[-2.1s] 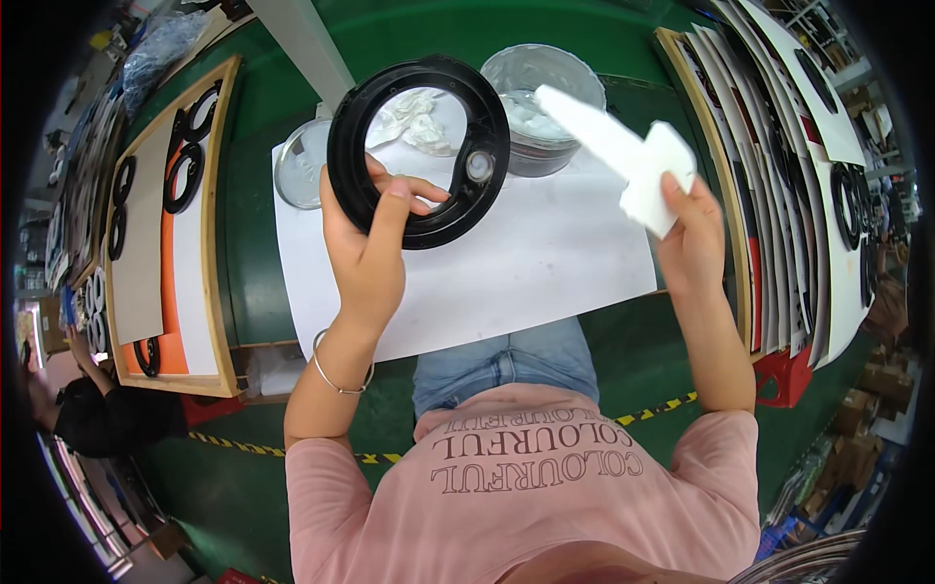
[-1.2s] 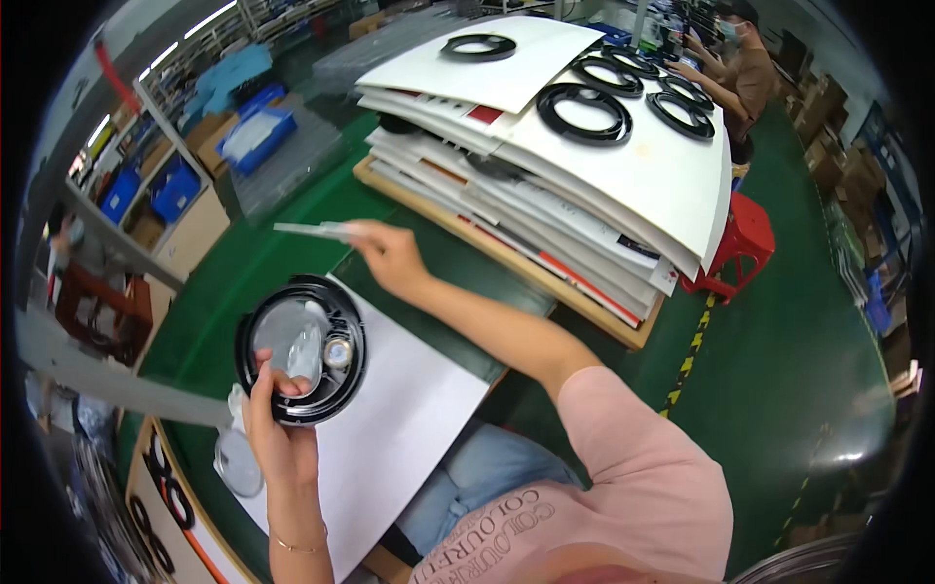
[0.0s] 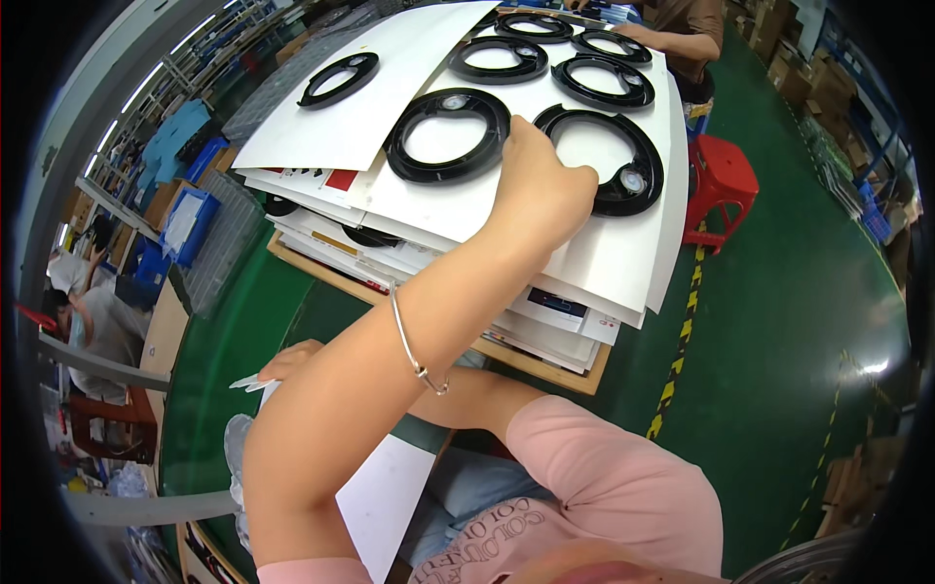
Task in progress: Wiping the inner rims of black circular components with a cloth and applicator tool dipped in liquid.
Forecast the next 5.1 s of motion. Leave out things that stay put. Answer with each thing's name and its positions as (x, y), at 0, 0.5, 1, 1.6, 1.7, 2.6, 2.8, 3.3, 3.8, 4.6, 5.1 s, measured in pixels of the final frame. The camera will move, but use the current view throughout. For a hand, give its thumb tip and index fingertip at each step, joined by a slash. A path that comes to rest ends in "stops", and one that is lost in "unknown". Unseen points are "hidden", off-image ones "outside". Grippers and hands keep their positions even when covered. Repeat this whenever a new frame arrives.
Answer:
black plastic ring: (596, 161) (600, 161) (591, 147) (607, 144) stops
white plastic spatula: (254, 383) (257, 379) (258, 374) (264, 365) (265, 364) (279, 292) (263, 275) (257, 272) (266, 291) (261, 281) (257, 321)
beige cardboard sheet: outside outside outside outside outside outside hidden hidden hidden outside (257, 572)
left hand: (579, 180)/(522, 137) (579, 216)/(574, 179) (561, 211)/(555, 163) (389, 152)/(403, 125) (388, 155)/(400, 128) outside outside outside outside outside outside
right hand: (314, 383)/(301, 374) (304, 370)/(291, 362) (288, 367)/(274, 367) (293, 365)/(277, 353) (295, 360)/(281, 353) (309, 286)/(309, 270) (292, 278)/(290, 260) (281, 277)/(280, 258) (288, 290)/(289, 274) (288, 285)/(296, 279) (308, 319)/(299, 315)

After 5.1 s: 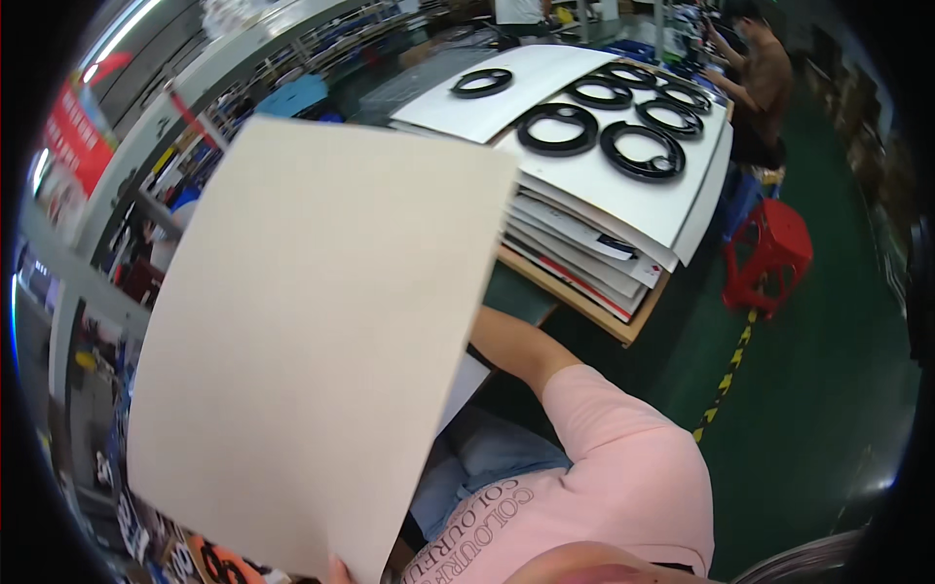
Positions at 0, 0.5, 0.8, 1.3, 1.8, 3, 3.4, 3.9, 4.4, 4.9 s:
white plastic spatula: (357, 241) (345, 270) (338, 277) (341, 274) (339, 277) (380, 257) (348, 231) (302, 318) (340, 303) (330, 296)
beige cardboard sheet: (314, 343) (563, 148) (555, 120) (576, 133) (580, 129) (493, 158) stops
black plastic ring: hidden hidden hidden hidden hidden (262, 568) (262, 568) (254, 572) (228, 558) (314, 428)
left hand: (333, 557)/(320, 537) (540, 224)/(546, 218) (584, 155)/(601, 163) (549, 192)/(589, 156) (556, 176)/(597, 167) (278, 480)/(269, 460) outside/(255, 583) outside outside/(227, 570) (277, 455)/(286, 431)
right hand: (392, 264)/(386, 258) (375, 274)/(369, 267) (361, 283)/(356, 276) (365, 299)/(353, 281) (365, 288)/(352, 280) (400, 260)/(401, 252) (360, 227)/(363, 212) (288, 305)/(288, 287) (322, 285)/(334, 274) (334, 287)/(337, 259)

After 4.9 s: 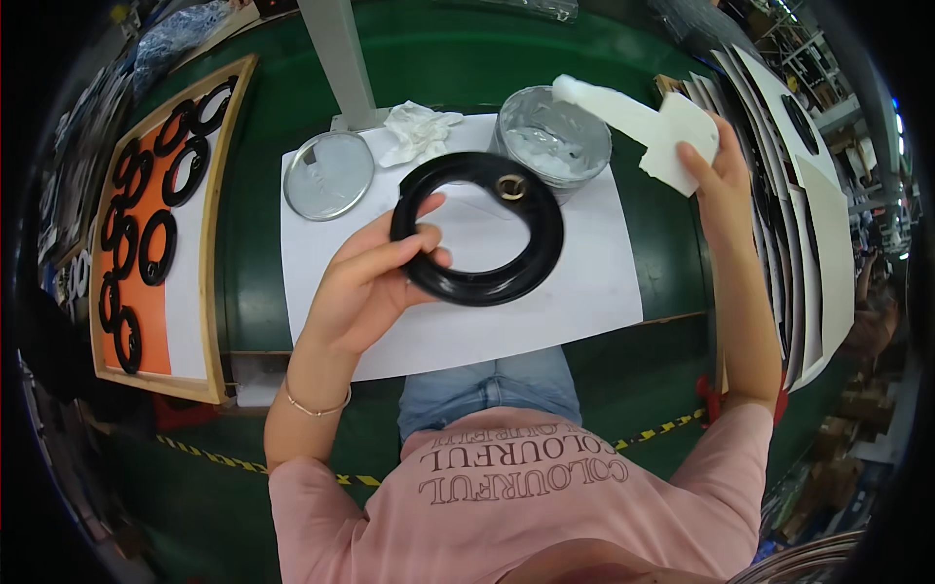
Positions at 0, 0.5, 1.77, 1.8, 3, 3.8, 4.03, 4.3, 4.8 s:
white plastic spatula: (646, 127) (630, 213) (624, 167) (622, 173) (626, 192) (656, 216) (687, 157) (644, 238) (615, 257)
black plastic ring: (476, 228) (503, 224) (454, 241) (448, 243) (439, 263) (440, 269) (453, 260) (455, 248) (471, 243)
left hand: (409, 236)/(436, 202) (432, 213)/(468, 189) (394, 233)/(423, 203) (388, 235)/(419, 206) (365, 289)/(396, 233) (358, 290)/(400, 237) (376, 282)/(414, 227) (373, 262)/(417, 212) (391, 246)/(438, 202)
right hand: (684, 141)/(689, 115) (673, 248)/(686, 238) (682, 194)/(663, 176) (678, 199)/(659, 182) (660, 234)/(654, 221) (671, 260)/(662, 247) (717, 204)/(721, 183) (707, 258)/(698, 243) (662, 294)/(666, 272)

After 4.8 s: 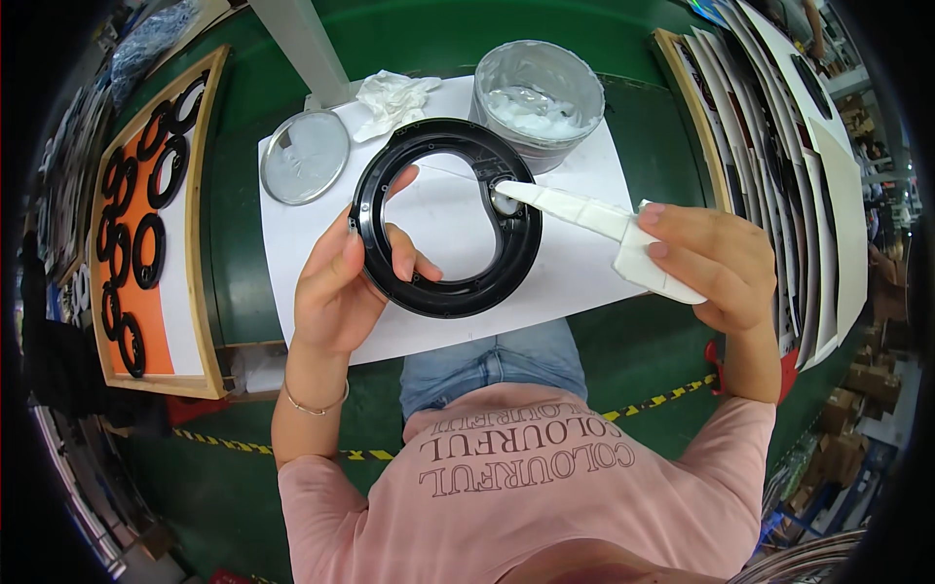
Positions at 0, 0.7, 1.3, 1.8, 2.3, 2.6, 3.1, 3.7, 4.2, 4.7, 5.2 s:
white plastic spatula: (606, 228) (608, 223) (619, 217) (599, 221) (648, 230) (622, 244) (635, 237) (634, 239) (638, 205) (646, 214) (645, 220)
black plastic ring: (446, 218) (445, 205) (456, 196) (481, 195) (462, 200) (474, 202) (486, 195) (501, 186) (494, 182) (501, 187) (483, 183)
left hand: (347, 234)/(405, 177) (397, 259)/(414, 179) (427, 274)/(425, 180) (469, 293)/(453, 188) (372, 223)/(409, 157) (373, 224)/(425, 151) (410, 225)/(435, 144) (468, 275)/(466, 163) (460, 274)/(458, 165) (469, 283)/(465, 167) (449, 271)/(447, 165)
right hand: (662, 270)/(666, 246) (659, 253)/(652, 237) (666, 250)/(671, 224) (645, 233)/(627, 209) (688, 265)/(702, 241) (654, 294)/(676, 286) (668, 289)/(683, 276) (671, 274)/(678, 254) (686, 237)/(684, 208) (684, 252)/(691, 222) (693, 250)/(686, 235)

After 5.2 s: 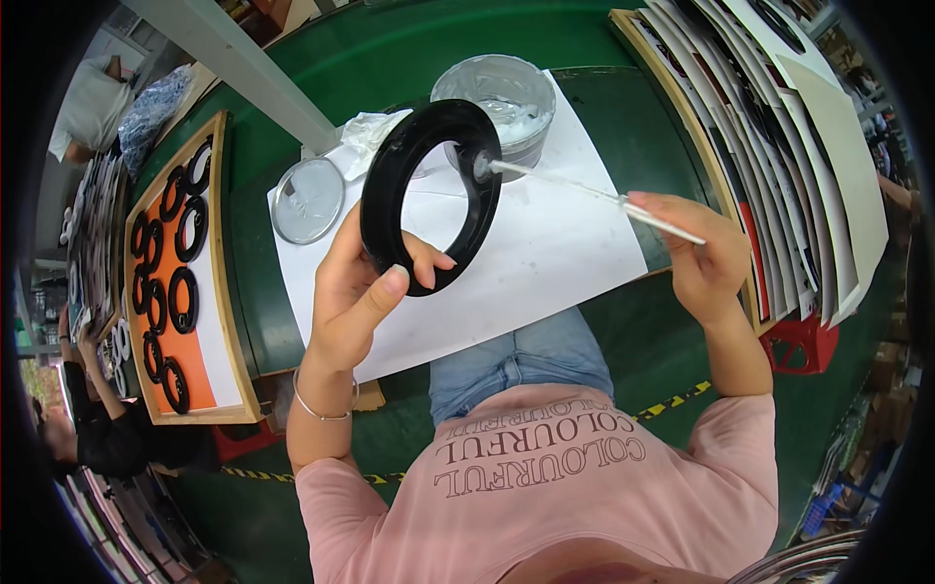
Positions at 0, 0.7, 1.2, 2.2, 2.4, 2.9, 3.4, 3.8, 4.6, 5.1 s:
white plastic spatula: (606, 199) (597, 198) (564, 201) (613, 130) (572, 126) (618, 37) (573, 55) (609, 59) (573, 28) (551, 57)
black plastic ring: (431, 197) (409, 201) (419, 193) (424, 174) (412, 176) (877, 134) (842, 125) stops
black plastic ring: (183, 299) (183, 299) (183, 299) (183, 299) (183, 299) (183, 299) (183, 299) (183, 299) (205, 288) (185, 331)
left hand: (408, 275)/(404, 188) (338, 243)/(366, 179) (354, 234)/(379, 168) (389, 238)/(383, 161) (350, 221)/(359, 147) (862, 107)/(865, 125) (831, 75)/(803, 52) (222, 131)/(210, 104) (184, 291)/(186, 285) (177, 349)/(172, 336)
right hand: (664, 218)/(650, 204) (652, 234)/(646, 216) (621, 246)/(617, 225) (639, 163)/(633, 143) (615, 161)/(600, 146) (635, 101)/(636, 76) (618, 107)/(610, 76) (642, 84)/(631, 69) (644, 52)/(621, 35) (570, 30)/(547, 0)

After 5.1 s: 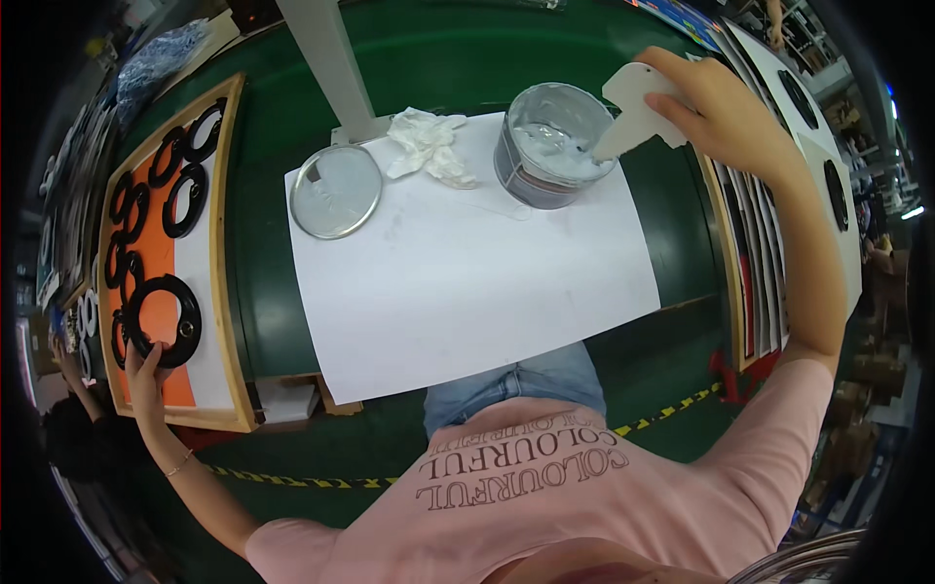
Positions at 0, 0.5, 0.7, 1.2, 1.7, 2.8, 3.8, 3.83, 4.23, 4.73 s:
white plastic spatula: (634, 114) (644, 119) (633, 107) (637, 110) (668, 169) (637, 268) (653, 157) (648, 161) (691, 212) (641, 262)
black plastic ring: (162, 321) (283, 326) (360, 326) (368, 332) (481, 235) (506, 224) (456, 218) (455, 219) (437, 216) (477, 221)
left hand: (153, 342)/(148, 326) (289, 360)/(272, 328) (356, 356)/(341, 334) (358, 356)/(358, 334) (403, 227)/(437, 215) (446, 205)/(470, 196) (415, 223)/(425, 200) (410, 226)/(419, 204) (391, 236)/(395, 217) (438, 237)/(441, 213)
right hand: (659, 95)/(645, 60) (671, 77)/(650, 47) (653, 68)/(636, 60) (676, 96)/(660, 74) (715, 200)/(714, 181) (686, 285)/(692, 289) (707, 194)/(704, 168) (696, 198)/(690, 174) (721, 258)/(712, 240) (705, 283)/(704, 271)

